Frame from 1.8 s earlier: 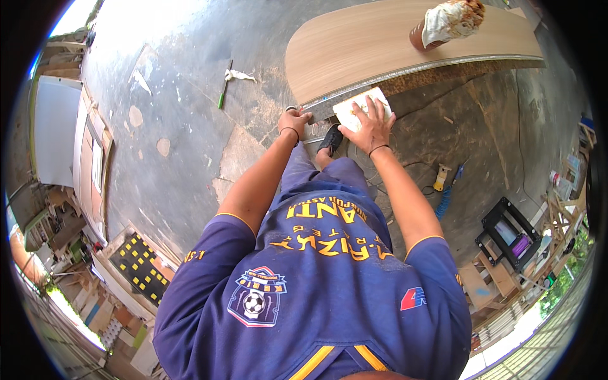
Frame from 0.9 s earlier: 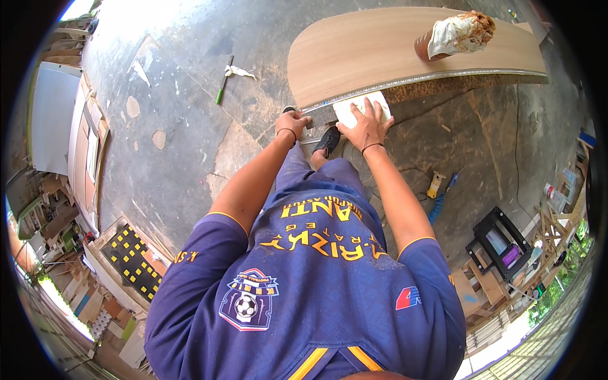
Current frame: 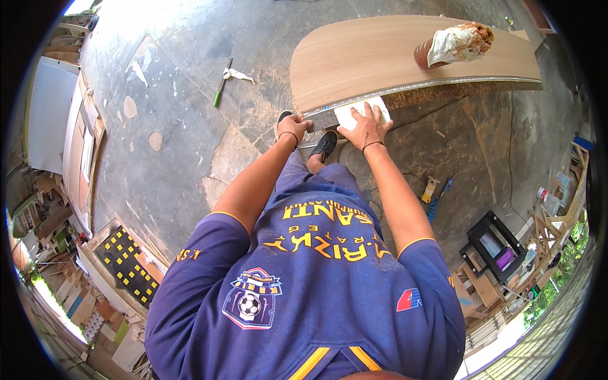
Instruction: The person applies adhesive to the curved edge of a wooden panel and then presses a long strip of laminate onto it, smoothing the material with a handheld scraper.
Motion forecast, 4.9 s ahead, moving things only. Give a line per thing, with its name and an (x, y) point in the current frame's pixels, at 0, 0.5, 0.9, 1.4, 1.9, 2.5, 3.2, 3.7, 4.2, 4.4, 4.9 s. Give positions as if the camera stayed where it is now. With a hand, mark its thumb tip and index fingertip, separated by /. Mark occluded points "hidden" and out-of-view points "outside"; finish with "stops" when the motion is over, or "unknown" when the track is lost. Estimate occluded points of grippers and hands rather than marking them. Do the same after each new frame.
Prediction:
white glue-stained scraper: (362, 113) (363, 113) (380, 181) hidden hidden hidden hidden hidden hidden hidden (385, 257)
long brown laminate strip: (427, 95) (429, 93) (416, 91) (418, 88) (408, 99) (408, 99) (390, 130) (378, 124) (381, 127) (385, 132) (408, 187)
left hand: (311, 123)/(301, 127) (311, 122)/(302, 126) (310, 103)/(305, 106) (312, 98)/(304, 86) (273, 186)/(266, 186) (286, 194)/(281, 192) (294, 178)/(290, 167) (289, 174)/(290, 167) (292, 168)/(293, 165) (298, 179)/(297, 176) (346, 249)/(352, 244)
right hand: (342, 131)/(353, 110) (344, 133)/(355, 113) (373, 187)/(383, 183) (352, 246)/(356, 247) (353, 250)/(353, 249) (366, 254)/(368, 251) (307, 254)/(305, 251) (319, 202)/(316, 198) (330, 214)/(326, 208) (339, 236)/(333, 227) (403, 272)/(399, 246)

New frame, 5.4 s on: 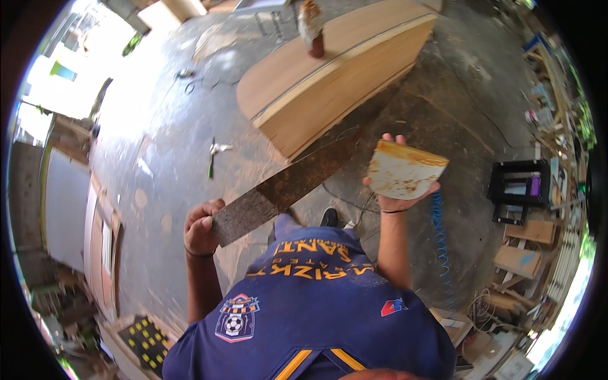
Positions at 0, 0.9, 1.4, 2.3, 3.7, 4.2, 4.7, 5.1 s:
white glue-stained scraper: (405, 171) (373, 175) (407, 147) (466, 146) (457, 146) (469, 69) hidden (384, 17)
long brown laminate strip: (318, 166) (288, 176) (298, 169) (355, 153) (370, 136) (372, 88) (338, 3) (314, 57)
left hand: (204, 221)/(220, 215) (171, 249)/(184, 247) (163, 259)/(174, 257) (198, 244)/(204, 241) (176, 235)/(178, 230) (216, 192)/(220, 189) (242, 128)/(245, 123) (203, 173)/(205, 170)
right hand: (441, 185)/(402, 138) (413, 177)/(373, 141) (446, 170)/(418, 121) (493, 184)/(476, 117) (482, 176)/(471, 134) (499, 96)/(483, 58) unknown

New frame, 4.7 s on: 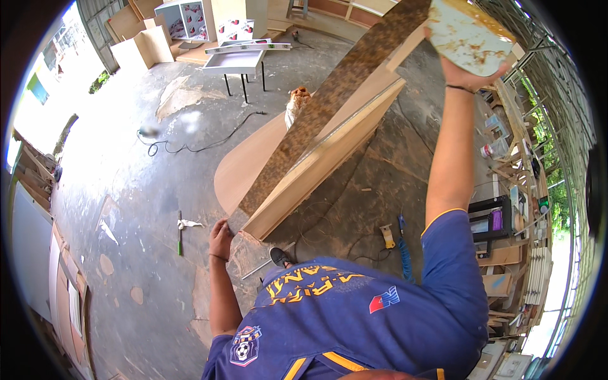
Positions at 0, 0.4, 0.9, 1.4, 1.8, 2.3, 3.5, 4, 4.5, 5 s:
white glue-stained scraper: (469, 36) (377, 113) (352, 144) (376, 199) (393, 223) (379, 218) (342, 239) (371, 225) (363, 219) (323, 217)
long brown laminate strip: (333, 95) (299, 152) (306, 157) (312, 142) (307, 142) (334, 157) (334, 157) (334, 157) (334, 157) (283, 148)
left hand: (224, 225)/(226, 220) (184, 267)/(186, 264) (186, 268)/(188, 266) (200, 231)/(200, 229) (212, 231)/(213, 232) (425, 332)/(411, 282) (253, 376)/(248, 364) (234, 260)/(235, 261) (214, 249)/(214, 252) (222, 231)/(225, 233)
right hand: (510, 67)/(480, 22) (411, 122)/(383, 97) (377, 142)/(354, 131) (399, 197)/(380, 188) (413, 219)/(395, 212) (398, 206)/(377, 205) (364, 220)/(334, 226) (398, 217)/(368, 212) (397, 217)/(362, 204) (360, 209)/(322, 199)

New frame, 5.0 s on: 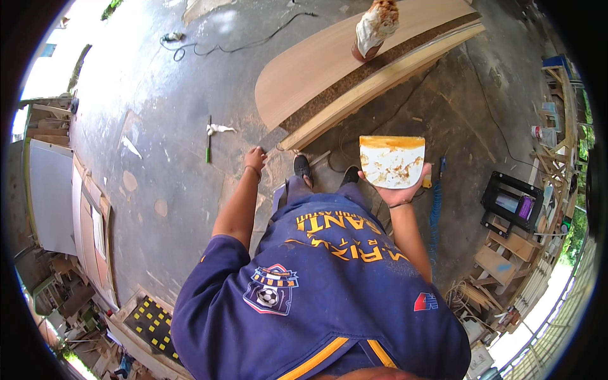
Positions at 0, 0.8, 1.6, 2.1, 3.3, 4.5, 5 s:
white glue-stained scraper: (391, 161) (332, 146) (321, 141) (320, 139) (318, 143) (339, 127) (323, 152)
long brown laminate strip: (366, 72) (368, 82) (362, 86) (362, 88) (362, 87) (370, 82) (371, 82)
left hand: (260, 146)/(263, 147) (294, 154)/(292, 158) (295, 153)/(296, 158) (294, 153)/(297, 156) (285, 152)/(294, 154) (290, 144)/(298, 154) (294, 143)/(299, 153)
right hand: (434, 166)/(395, 140) (321, 167)/(327, 144) (310, 164)/(314, 144) (310, 164)/(312, 144) (306, 166)/(310, 146) (322, 146)/(330, 128) (308, 172)/(313, 154)

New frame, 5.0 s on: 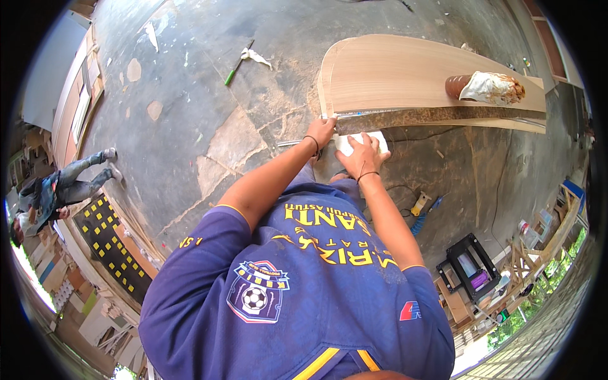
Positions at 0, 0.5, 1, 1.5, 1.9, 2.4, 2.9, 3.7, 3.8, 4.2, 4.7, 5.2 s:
white glue-stained scraper: (361, 143) (364, 134) (367, 136) (357, 133) (365, 128) (374, 184) (306, 234) hidden hidden hidden hidden hidden
long brown laminate strip: (442, 114) (439, 110) (439, 111) (440, 115) (442, 113) (453, 115) (464, 111) (460, 108) stops
left hand: (336, 117)/(332, 127) (339, 116)/(336, 120) (338, 118)/(337, 116) (337, 119)/(334, 119) (334, 120)/(331, 119) (326, 121)/(320, 101) (331, 97)/(326, 75) (329, 111)/(344, 105) (329, 111)/(342, 106) (336, 104)/(343, 100) (332, 111)/(336, 110) (332, 114)/(334, 114)
right hand: (338, 154)/(349, 138) (341, 150)/(354, 136) (345, 150)/(358, 135) (332, 147)/(344, 129) (340, 141)/(353, 126) (349, 181)/(362, 179) (309, 218)/(311, 225) (277, 223)/(270, 226) (279, 224)/(271, 226) (267, 225)/(260, 225) (249, 205)/(244, 201) (232, 194)/(226, 192)

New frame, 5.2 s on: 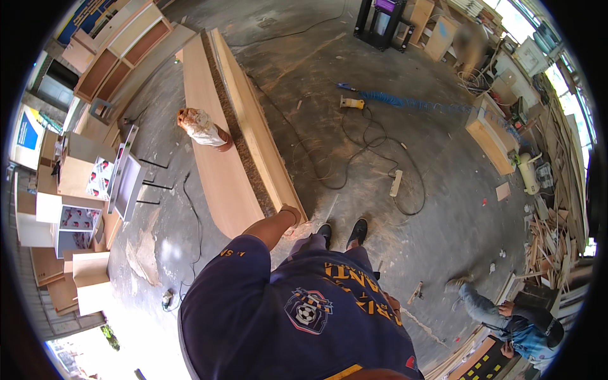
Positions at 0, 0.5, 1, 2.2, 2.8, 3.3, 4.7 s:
white glue-stained scraper: hidden (368, 289) hidden hidden hidden (376, 133) (182, 125)
left hand: (290, 225)/(291, 222) (278, 215)/(277, 213) (315, 219)/(312, 216) (289, 231)/(292, 227) (304, 238)/(296, 234) (315, 154)/(312, 161) (182, 142)/(186, 139)
right hand: (381, 291)/(381, 296) (371, 285)/(371, 292) (355, 302)/(350, 313) (387, 279)/(387, 280) (442, 204)/(435, 210) (375, 124)/(368, 127) (359, 118)/(359, 108)

